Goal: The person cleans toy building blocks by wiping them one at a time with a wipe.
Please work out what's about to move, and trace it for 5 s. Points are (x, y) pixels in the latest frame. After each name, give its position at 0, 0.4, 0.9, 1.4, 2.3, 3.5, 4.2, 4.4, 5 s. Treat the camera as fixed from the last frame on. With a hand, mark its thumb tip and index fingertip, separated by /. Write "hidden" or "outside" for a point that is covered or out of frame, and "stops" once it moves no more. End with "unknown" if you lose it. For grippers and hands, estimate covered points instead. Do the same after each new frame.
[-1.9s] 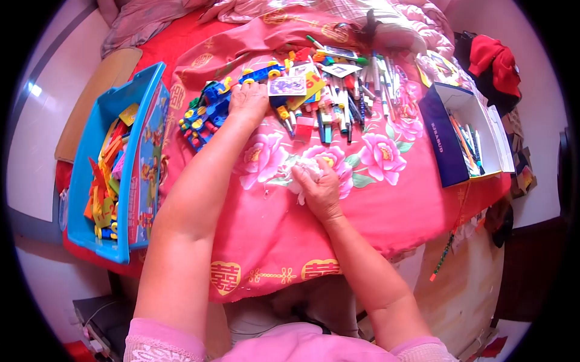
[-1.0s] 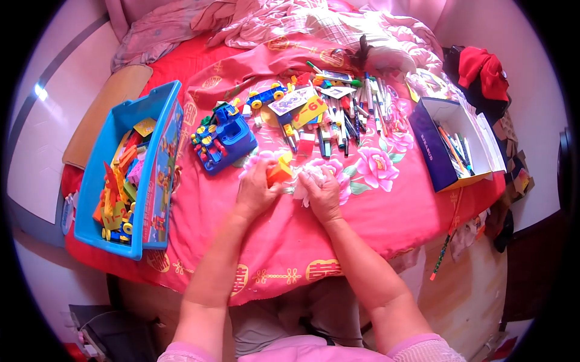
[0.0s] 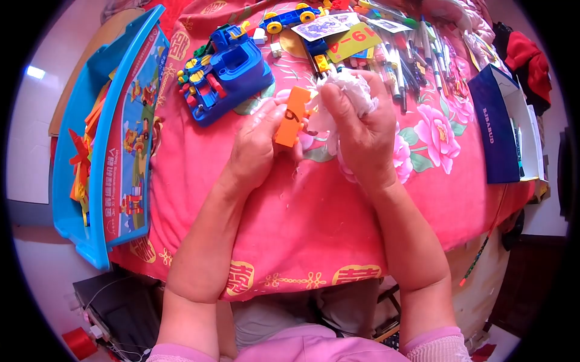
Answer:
crumpled white wipe: (349, 92) (309, 119) (362, 105) (346, 103) (342, 100) (306, 139) (355, 104) (364, 108) (344, 103)
long orange block marked 9: (292, 117) (296, 117) (308, 119) (299, 132) (293, 124) (284, 120) (288, 124) (293, 129) (286, 129)
left hand: (272, 102)/(299, 104) (284, 107)/(300, 101) (318, 128)/(318, 114) (283, 106)/(312, 110) (274, 102)/(294, 101) (281, 104)/(287, 92) (274, 100)/(296, 101) (286, 105)/(305, 106) (263, 101)/(301, 94)
right hand: (330, 86)/(340, 85) (297, 125)/(316, 109) (364, 81)/(353, 81) (334, 97)/(334, 99) (338, 95)/(343, 87) (295, 152)/(302, 133) (336, 101)/(336, 86) (360, 91)/(346, 81) (337, 94)/(329, 97)

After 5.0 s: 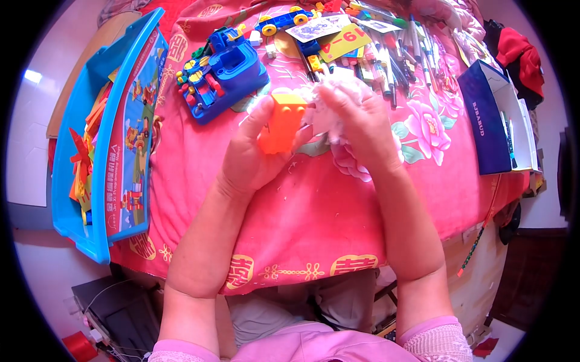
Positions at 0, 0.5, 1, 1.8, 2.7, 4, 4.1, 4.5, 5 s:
crumpled white wipe: (335, 98) (347, 91) (318, 123) (339, 110) (337, 104) (312, 125) (299, 146) (336, 110) (331, 107)
long orange block marked 9: (282, 123) (271, 117) (278, 129) (286, 126) (271, 124) (285, 139) (279, 127) (287, 145) (277, 141)
left hand: (260, 97)/(295, 91) (246, 90)/(291, 92) (258, 94)/(284, 95) (260, 100)/(285, 100) (247, 93)/(281, 92) (277, 105)/(289, 96) (272, 104)/(284, 97) (281, 103)/(297, 101) (263, 101)/(291, 98)
right hand: (328, 89)/(321, 93) (337, 87)/(341, 81) (303, 114)/(314, 111) (317, 103)/(326, 95) (316, 96)/(323, 95) (297, 125)/(298, 108) (288, 149)/(287, 135) (319, 107)/(322, 99) (310, 105)/(318, 98)

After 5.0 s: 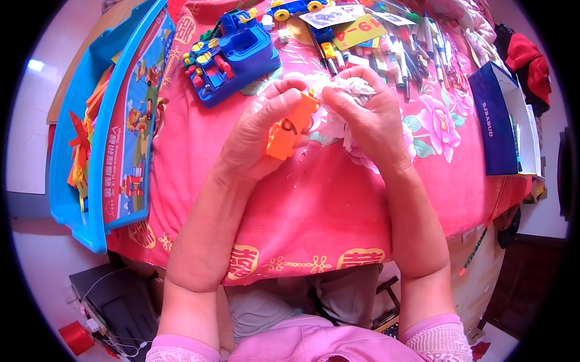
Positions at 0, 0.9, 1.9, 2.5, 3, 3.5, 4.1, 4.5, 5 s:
crumpled white wipe: (349, 93) (352, 99) (352, 97) (307, 160) (331, 116) (360, 110) (313, 145) (310, 132) (312, 128)
long orange block marked 9: (291, 126) (288, 117) (294, 113) (285, 106) (293, 123) (294, 118) (268, 105) (251, 74) hidden
left hand: (280, 82)/(307, 82) (273, 82)/(299, 86) (276, 84)/(299, 76) (269, 82)/(295, 78) (280, 88)/(306, 85) (284, 82)/(300, 75) (255, 73)/(283, 65) (273, 72)/(253, 44) (65, 68)/(56, 56)
right hand: (328, 90)/(336, 84) (324, 104)/(331, 90) (325, 99)/(341, 86) (296, 166)/(301, 143) (315, 115)/(328, 97) (327, 111)/(344, 90) (303, 149)/(307, 131) (297, 144)/(305, 131) (303, 139)/(303, 127)

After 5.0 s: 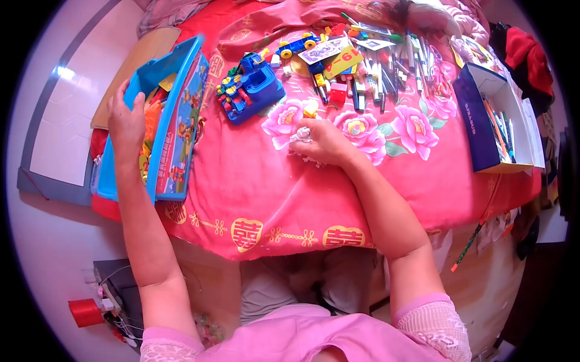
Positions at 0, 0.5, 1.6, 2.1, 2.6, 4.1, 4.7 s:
crumpled white wipe: (302, 137) (307, 141) (325, 105) (335, 99) (329, 104) (333, 103) (340, 96)
small yellow block: (310, 110) (312, 115) (307, 118) (305, 96) (308, 95) (315, 99) (317, 97)
left hand: (139, 89)/(128, 80) (316, 104)/(310, 93) (307, 98)/(313, 106) (292, 91)/(308, 87) (295, 90)/(302, 88) (309, 101)/(310, 92) (314, 102)/(314, 86)
right hand: (295, 144)/(296, 136) (302, 153)/(301, 148) (311, 104)/(319, 102) (319, 96)/(326, 90) (313, 104)/(321, 98) (318, 99)/(325, 96) (326, 92)/(333, 91)

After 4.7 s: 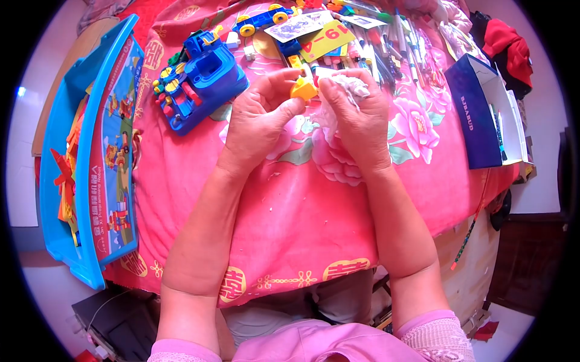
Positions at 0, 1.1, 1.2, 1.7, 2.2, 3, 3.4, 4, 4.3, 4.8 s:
crumpled white wipe: (343, 91) (326, 103) (326, 102) (346, 88) (303, 118) (302, 117) (303, 111) (298, 121) (296, 126) (293, 129)
small yellow block: (304, 90) (294, 94) (298, 91) (311, 97) (286, 91) (38, 163) hidden hidden hidden hidden
square red block: hidden hidden hidden hidden (325, 85) (325, 85) (325, 85) (325, 85) (327, 91) (297, 65)
left hand: (302, 99)/(299, 74) (278, 89)/(291, 79) (286, 91)/(296, 80) (297, 102)/(305, 87) (272, 93)/(281, 77) (36, 169)/(32, 150) (467, 209)/(504, 184) (393, 84)/(409, 56) (327, 84)/(328, 69) (297, 62)/(299, 55)
right hand: (323, 84)/(330, 82) (304, 103)/(312, 95) (304, 102)/(312, 93) (326, 83)/(330, 79) (288, 124)/(297, 114) (292, 122)/(298, 111) (290, 125)/(297, 112) (288, 125)/(295, 114) (290, 125)/(296, 116) (289, 136)/(296, 120)

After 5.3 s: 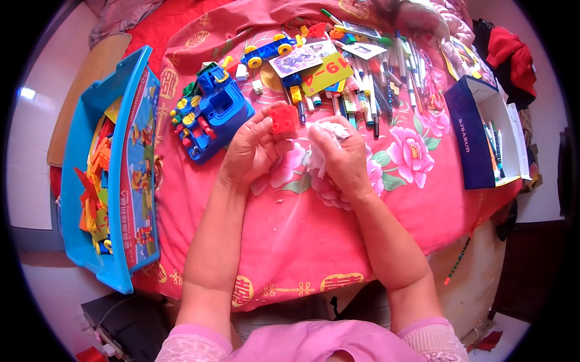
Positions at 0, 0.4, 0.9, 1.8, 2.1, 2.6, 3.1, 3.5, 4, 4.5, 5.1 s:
crumpled white wipe: (328, 136) (329, 127) (341, 125) (329, 150) (337, 141) (322, 157) (349, 132) (332, 146) (327, 151) (341, 139) (355, 128)
square red block: (285, 119) (297, 127) (305, 125) (302, 127) (305, 135) (305, 129) (308, 132) (301, 126) (302, 126) (304, 132) (309, 130)
left hand: (263, 120)/(282, 103) (283, 128)/(296, 107) (298, 133)/(303, 115) (291, 122)/(306, 113) (299, 127)/(313, 115) (296, 125)/(304, 112) (296, 124)/(312, 117) (287, 118)/(309, 116) (288, 117)/(307, 111) (287, 118)/(308, 110) (293, 124)/(315, 118)
right hand: (313, 131)/(315, 129) (317, 119)/(319, 114) (326, 123)/(332, 119) (321, 154)/(322, 138) (322, 145)/(328, 128) (315, 157)/(314, 144) (337, 128)/(343, 118) (316, 150)/(322, 136) (316, 154)/(318, 137) (321, 142)/(327, 129) (338, 125)/(345, 115)

